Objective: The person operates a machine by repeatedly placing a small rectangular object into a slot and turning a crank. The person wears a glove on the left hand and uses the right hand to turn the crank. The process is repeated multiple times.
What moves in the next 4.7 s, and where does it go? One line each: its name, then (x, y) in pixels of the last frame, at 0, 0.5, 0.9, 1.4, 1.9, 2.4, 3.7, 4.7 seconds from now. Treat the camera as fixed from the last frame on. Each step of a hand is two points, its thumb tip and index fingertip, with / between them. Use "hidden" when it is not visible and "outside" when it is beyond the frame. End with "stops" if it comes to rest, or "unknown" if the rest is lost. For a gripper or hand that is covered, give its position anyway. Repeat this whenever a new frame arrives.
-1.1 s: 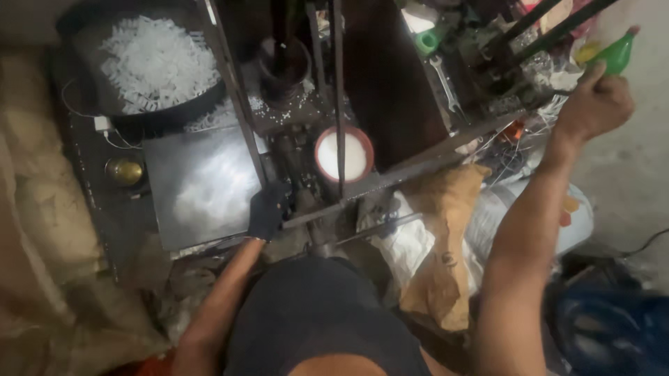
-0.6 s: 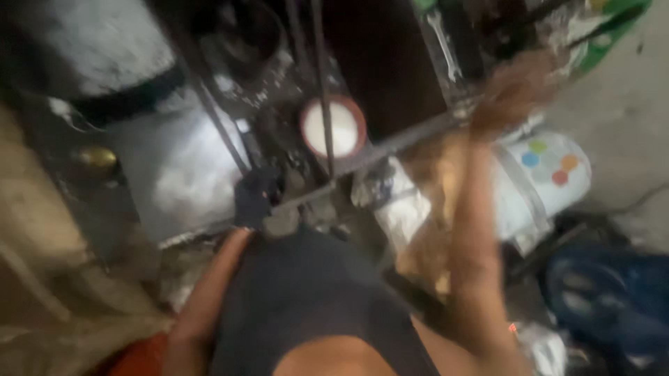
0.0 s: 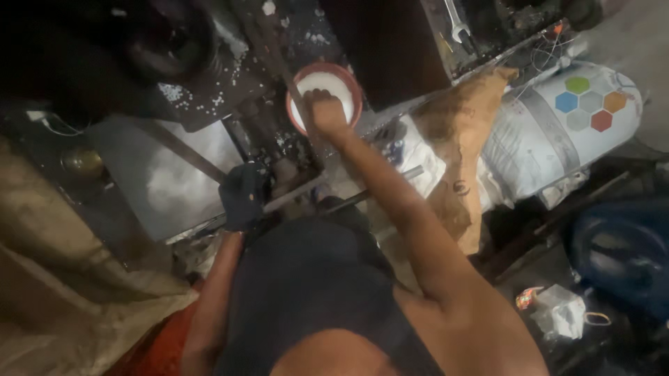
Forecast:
metal crank bar: (334, 207) (334, 207) (334, 207) (334, 207) (334, 207) (334, 207) (322, 211) (285, 249)
handful of white plastic granules: hidden (341, 96) (340, 98) (346, 32) outside hidden hidden hidden
left hand: (253, 169)/(258, 168) (249, 167)/(255, 166) (247, 165)/(255, 165) (254, 157)/(262, 151) (271, 159)/(278, 170) (279, 159)/(280, 158) (266, 237)/(262, 223) (265, 231)/(268, 228)
right hand: (299, 107)/(301, 94) (337, 54)/(337, 65) (345, 61)/(339, 62) outside/(348, 18) outside outside (433, 133)/(426, 155) (234, 304)/(230, 299)

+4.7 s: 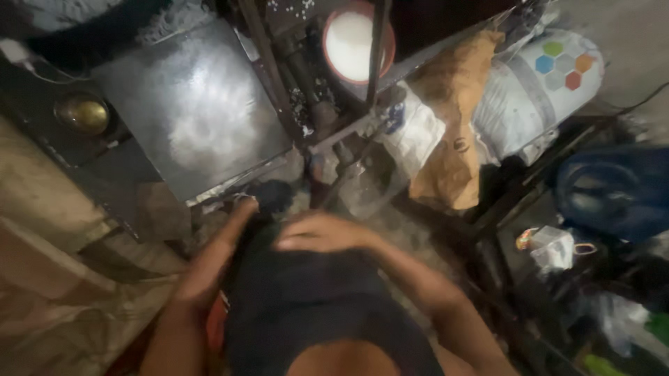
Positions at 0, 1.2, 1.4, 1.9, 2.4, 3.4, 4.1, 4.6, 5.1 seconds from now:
rectangular metal mold: hidden hidden hidden (197, 118) (204, 122) (192, 121) (201, 131) (221, 122) (232, 129)
metal crank bar: (326, 196) (376, 158) stops
left hand: (287, 190)/(288, 188) (264, 44)/(243, 27) (241, 49)/(215, 26) (217, 127)/(176, 126) (201, 172)/(201, 166) (260, 56)/(255, 48) (221, 142)/(210, 123) (241, 131)/(216, 99) (254, 145)/(220, 92)
right hand: (290, 248)/(281, 246) (303, 18)/(298, 17) (289, 37)/(277, 33) (279, 161)/(274, 157) (208, 152)/(219, 88) (321, 104)/(324, 98) (326, 96)/(327, 90) (326, 91)/(333, 97) (319, 98)/(326, 102)

